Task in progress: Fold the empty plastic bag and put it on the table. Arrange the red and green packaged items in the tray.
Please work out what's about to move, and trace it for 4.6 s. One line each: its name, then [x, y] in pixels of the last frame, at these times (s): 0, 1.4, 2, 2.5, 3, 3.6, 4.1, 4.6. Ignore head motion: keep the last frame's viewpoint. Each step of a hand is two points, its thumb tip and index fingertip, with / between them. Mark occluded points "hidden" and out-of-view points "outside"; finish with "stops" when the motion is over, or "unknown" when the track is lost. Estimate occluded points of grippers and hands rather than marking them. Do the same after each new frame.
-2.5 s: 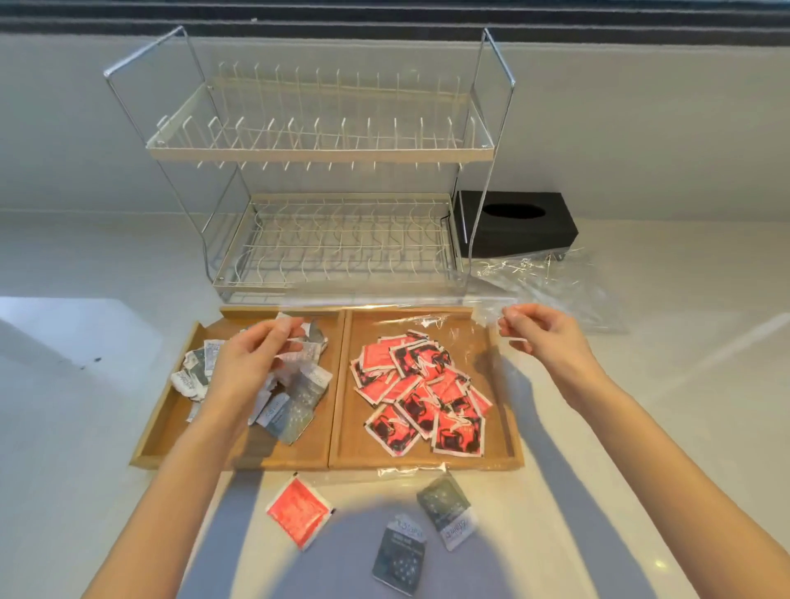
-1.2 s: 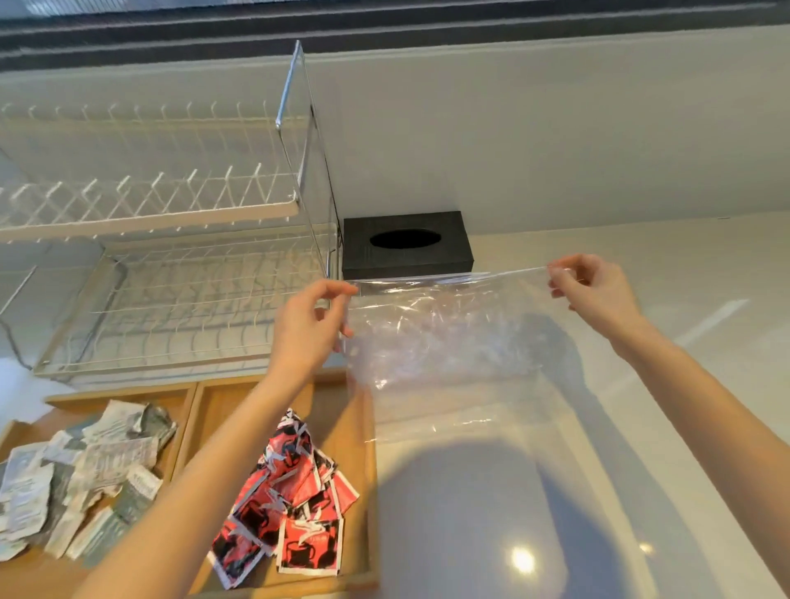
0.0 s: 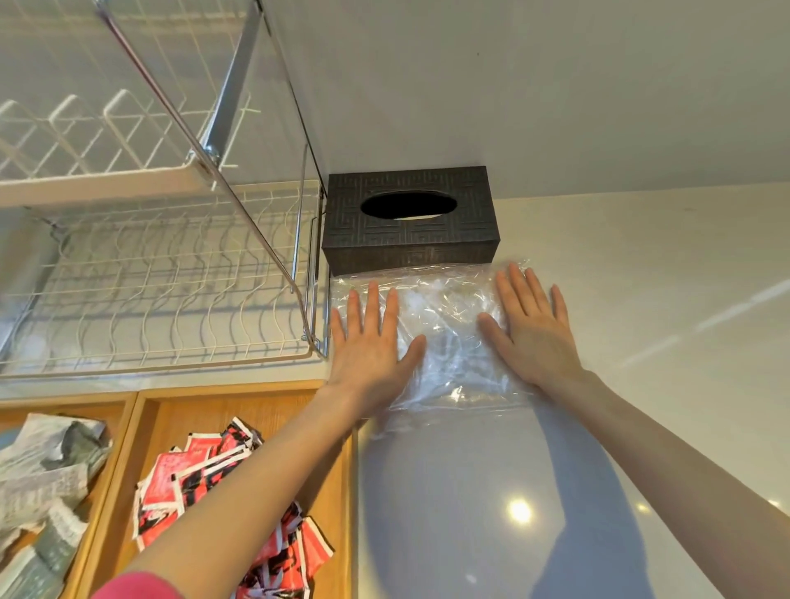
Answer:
green and white packet: outside outside outside outside outside [27, 570] [46, 555] [46, 555]
left hand: [423, 334]/[392, 285] [212, 568]/[186, 458] outside outside outside outside outside outside
right hand: [485, 311]/[503, 269] [319, 541]/[334, 439] outside outside outside outside outside outside

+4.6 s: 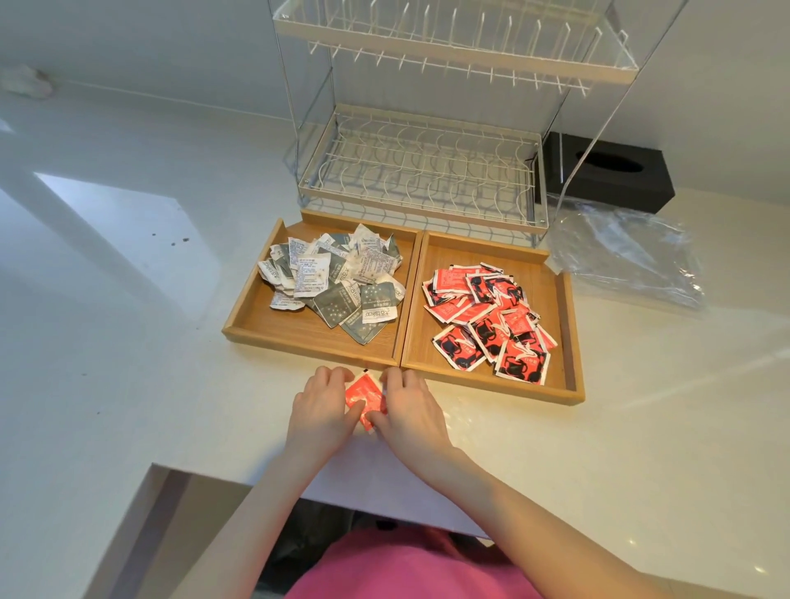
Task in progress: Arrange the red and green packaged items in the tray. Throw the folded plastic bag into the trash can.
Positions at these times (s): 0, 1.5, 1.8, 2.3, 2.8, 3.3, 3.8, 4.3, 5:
clear plastic bag: [626, 254] [626, 254] [626, 254] [626, 254] [615, 249] [618, 254] [653, 313] [615, 372] [413, 530]
clear plastic bag: hidden hidden hidden hidden hidden hidden [664, 333] [621, 387] [403, 546]
red packet: [364, 398] hidden hidden [441, 324] stops
left hand: [361, 398]/[351, 373] [472, 343]/[467, 293] [500, 295]/[482, 256] [615, 265]/[611, 275] [622, 271]/[619, 276] [622, 277]/[637, 270] [628, 277]/[608, 258] [573, 316]/[564, 281] [342, 495]/[346, 479]
right hand: [372, 407]/[386, 379] [497, 329]/[496, 294] [539, 311]/[541, 269] [656, 266]/[654, 235] [638, 238]/[633, 215] [630, 247]/[631, 219] [681, 239]/[650, 248] [663, 335]/[638, 336] [470, 503]/[462, 465]

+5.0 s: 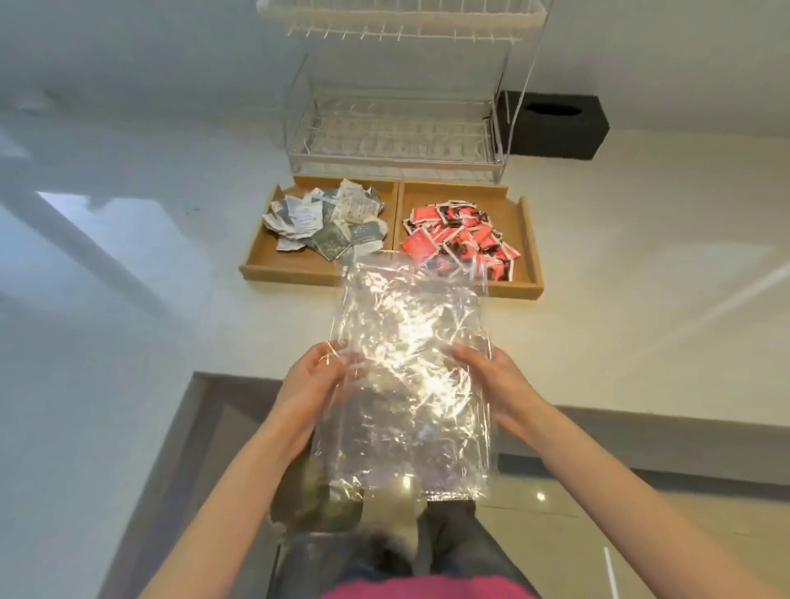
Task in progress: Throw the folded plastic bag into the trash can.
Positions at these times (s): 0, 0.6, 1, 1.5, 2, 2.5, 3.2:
clear plastic bag: [407, 377] [356, 494] [319, 523] [321, 526] [324, 520] [333, 503] [313, 490]
left hand: [349, 355]/[351, 343] [288, 485]/[292, 473] [264, 537]/[265, 545] [279, 526]/[282, 526] [291, 527]/[293, 520] [301, 508]/[303, 498] [298, 496]/[295, 486]
right hand: [448, 345]/[444, 337] [417, 450]/[410, 456] [377, 478]/[379, 494] [360, 482]/[361, 491] [350, 481]/[354, 487] [362, 476]/[362, 467] [340, 475]/[349, 450]

